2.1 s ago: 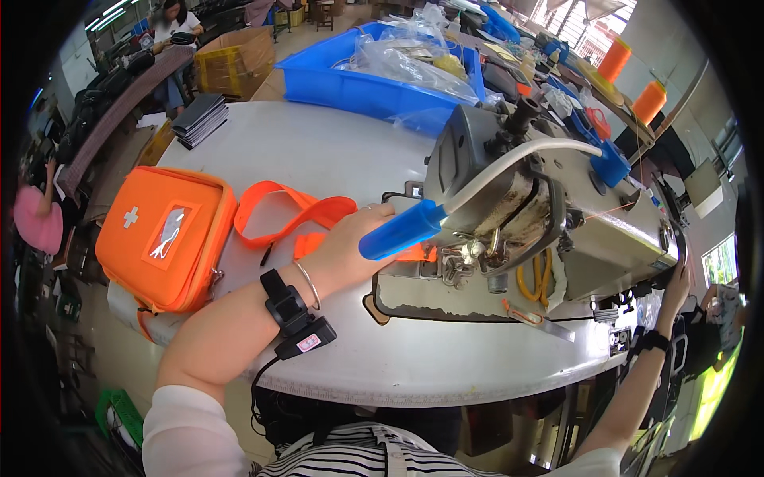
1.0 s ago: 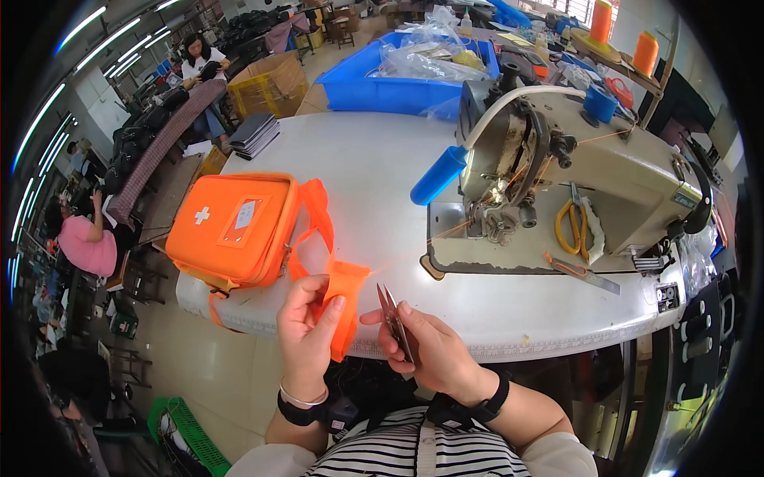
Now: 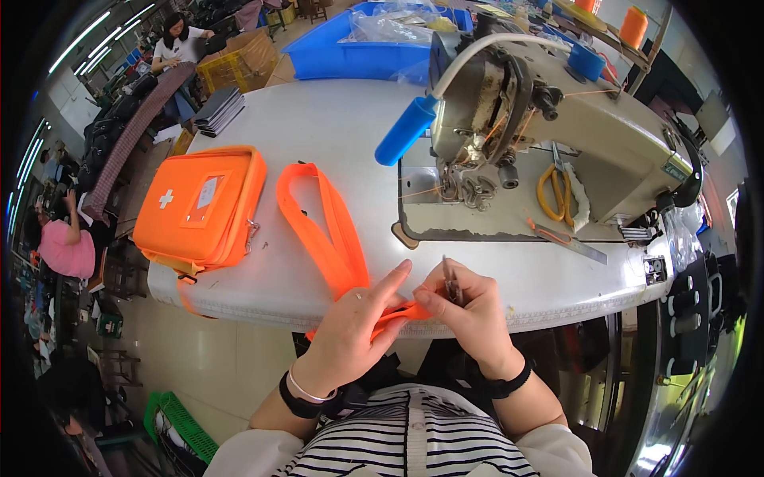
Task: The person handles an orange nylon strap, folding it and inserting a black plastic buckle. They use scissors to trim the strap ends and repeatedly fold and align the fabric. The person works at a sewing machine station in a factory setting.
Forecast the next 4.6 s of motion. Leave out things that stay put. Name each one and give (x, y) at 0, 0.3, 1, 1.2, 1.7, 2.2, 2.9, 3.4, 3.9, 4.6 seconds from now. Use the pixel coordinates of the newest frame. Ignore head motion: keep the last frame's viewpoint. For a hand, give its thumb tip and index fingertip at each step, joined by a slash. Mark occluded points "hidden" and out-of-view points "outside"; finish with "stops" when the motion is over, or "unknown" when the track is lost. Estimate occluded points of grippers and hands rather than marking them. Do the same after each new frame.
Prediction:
orange zippered strap loop with handle: (344, 256) (351, 265) (350, 266) (349, 267) (349, 257) (378, 281) (410, 426) (367, 390) (360, 388) (399, 390)
metal thread snips: (451, 284) (472, 285) (455, 317) (449, 320) (503, 229) (513, 235) stops
left hand: (403, 323)/(405, 268) (405, 341)/(430, 313) (397, 342)/(439, 285) (396, 346)/(439, 289) (392, 300)/(388, 244) (403, 315)/(379, 254) (338, 410)/(346, 391) (260, 350)/(279, 356) (267, 344)/(276, 351) (335, 387)/(327, 379)
right hand: (417, 296)/(421, 296) (433, 296)/(433, 299) (445, 326)/(455, 309) (441, 327)/(452, 313) (486, 276)/(503, 251) (408, 325)/(422, 296) (471, 396)/(446, 397) (440, 378)/(413, 376) (417, 369)/(405, 381) (474, 381)/(475, 359)

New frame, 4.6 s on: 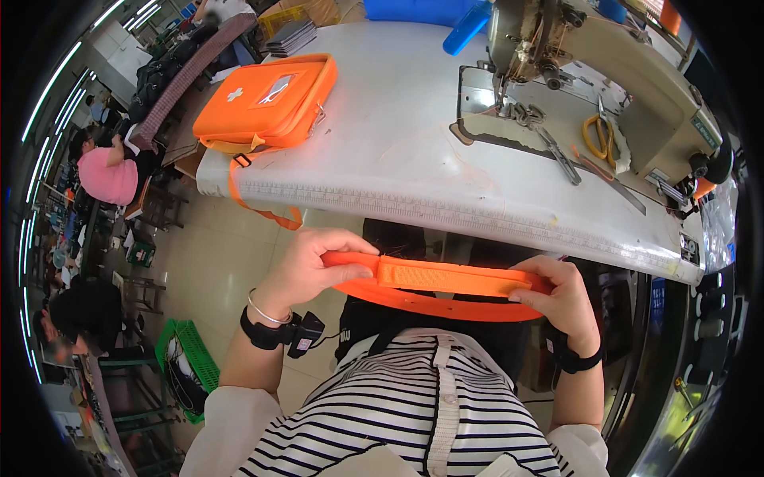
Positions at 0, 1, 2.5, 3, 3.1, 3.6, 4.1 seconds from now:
orange zippered strap loop with handle: (436, 286) (433, 275) (380, 266) (377, 256) (374, 254) (387, 257) (398, 247)
left hand: (371, 268)/(364, 258) (366, 276)/(375, 248) (326, 255)/(325, 236) (321, 235)/(335, 218) (332, 235)/(335, 211) (346, 250)/(354, 230) (350, 254)/(352, 226)
right hand: (512, 296)/(516, 273) (502, 296)/(508, 274) (466, 255)/(463, 261) (424, 302)/(436, 282) (423, 305)/(434, 285) (451, 283)/(436, 287) (457, 265)/(453, 254)

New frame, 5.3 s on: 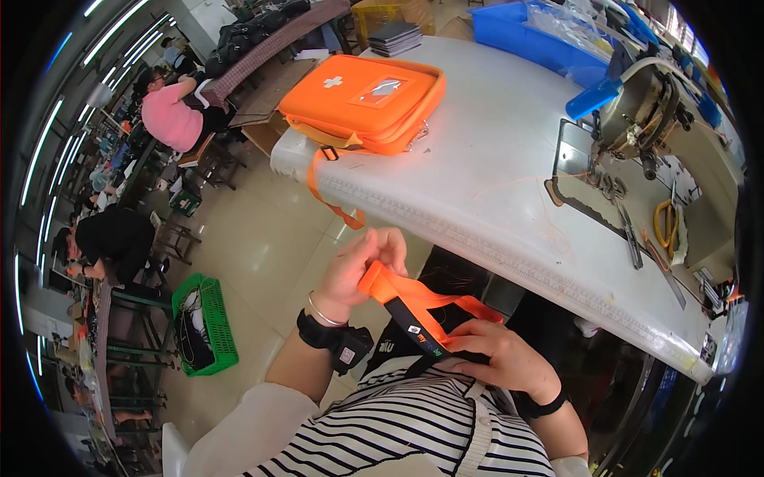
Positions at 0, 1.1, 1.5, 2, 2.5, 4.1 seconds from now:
orange zippered strap loop with handle: (420, 310) (478, 222) (471, 199) (454, 192) (503, 209) (476, 187)
left hand: (363, 225)/(392, 268) (453, 258)/(450, 240) (412, 230)/(416, 221) (382, 206)/(391, 191) (438, 223)/(458, 199) (444, 118)/(428, 65)
right hand: (459, 370)/(454, 350) (523, 160)/(484, 138) (535, 152)/(513, 107) (540, 151)/(520, 102) (573, 150)/(537, 88) (495, 176)/(489, 166)

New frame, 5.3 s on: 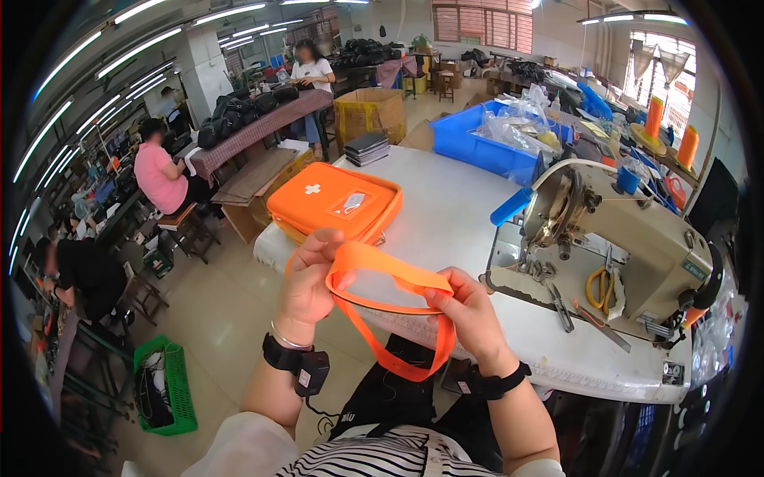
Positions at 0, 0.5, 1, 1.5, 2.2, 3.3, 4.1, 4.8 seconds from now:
orange zippered strap loop with handle: (392, 292) (415, 301) (400, 298) (392, 294) (394, 297) (402, 338) (292, 382) (278, 400)
orange first-aid case: (334, 204) (334, 204) (334, 204) (334, 204) (334, 204) (334, 204) (328, 209) (381, 189)
left hand: (333, 270)/(340, 235) (358, 293)/(371, 266) (337, 273)/(340, 239) (347, 275)/(347, 242) (361, 282)/(366, 244) (357, 299)/(386, 282) (295, 369)/(302, 355) (285, 396)/(290, 387)
right hand: (427, 292)/(426, 291) (453, 276)/(458, 259) (458, 287)/(451, 271) (433, 325)/(434, 288) (410, 322)/(426, 288) (459, 350)/(449, 344) (352, 279)/(341, 257) (409, 224)/(392, 211)

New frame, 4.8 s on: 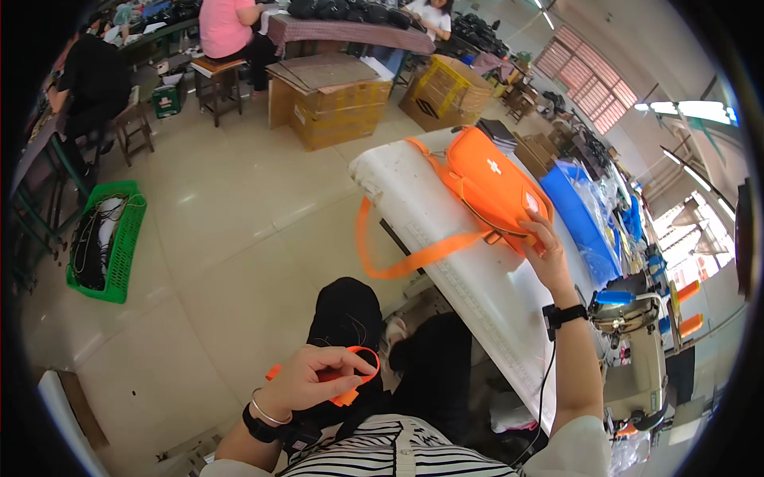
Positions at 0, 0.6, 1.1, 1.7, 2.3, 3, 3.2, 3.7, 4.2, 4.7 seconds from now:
orange zippered strap loop with handle: (343, 382) (327, 370) (322, 375) (333, 383) (365, 401) (383, 399) (393, 407) (397, 398) (383, 368) (378, 371)
left hand: (358, 381)/(368, 371) (291, 299)/(304, 296) (273, 306)/(289, 303) (254, 365)/(268, 354) (293, 388)/(296, 387) (319, 399)/(321, 394) (368, 408)/(369, 395) (352, 407)/(362, 396) (364, 394)/(368, 387) (376, 393)/(377, 381)
right hand: (526, 246)/(523, 226) (528, 247)/(531, 238) (343, 370)/(342, 364) (388, 357)/(387, 351) (407, 393)/(400, 385) (424, 388)/(423, 387) (409, 400)/(413, 389) (421, 382)/(432, 372) (425, 366)/(435, 339) (406, 364)/(395, 358)

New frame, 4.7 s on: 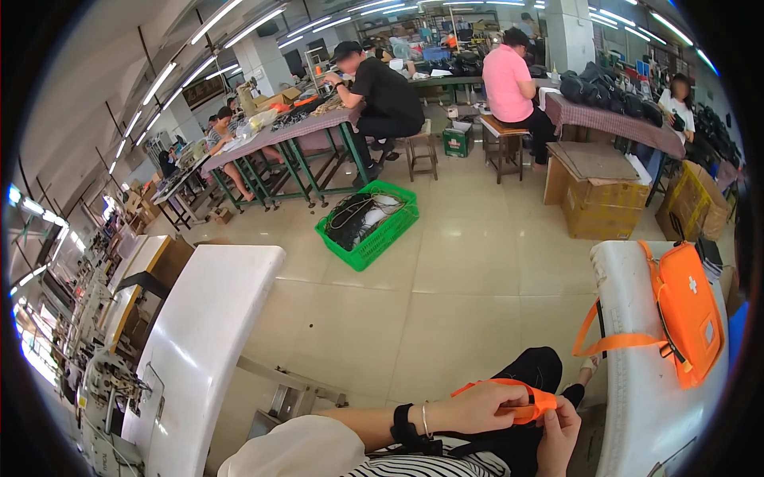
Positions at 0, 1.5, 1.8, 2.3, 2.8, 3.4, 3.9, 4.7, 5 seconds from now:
orange zippered strap loop with handle: (525, 402) (569, 397) (587, 375) (582, 357) (596, 402) outside outside outside outside
left hand: (511, 415)/(518, 408) (529, 421)/(549, 392) (515, 393)/(522, 393) (517, 360)/(525, 376) (563, 410)/(567, 416) outside (647, 416)/(652, 409) (653, 413)/(665, 401) (616, 467)/(651, 445)
right hand: (547, 410)/(543, 402) (621, 388)/(604, 373) (648, 360)/(639, 348) (635, 336)/(640, 327) (670, 384)/(680, 363) unknown

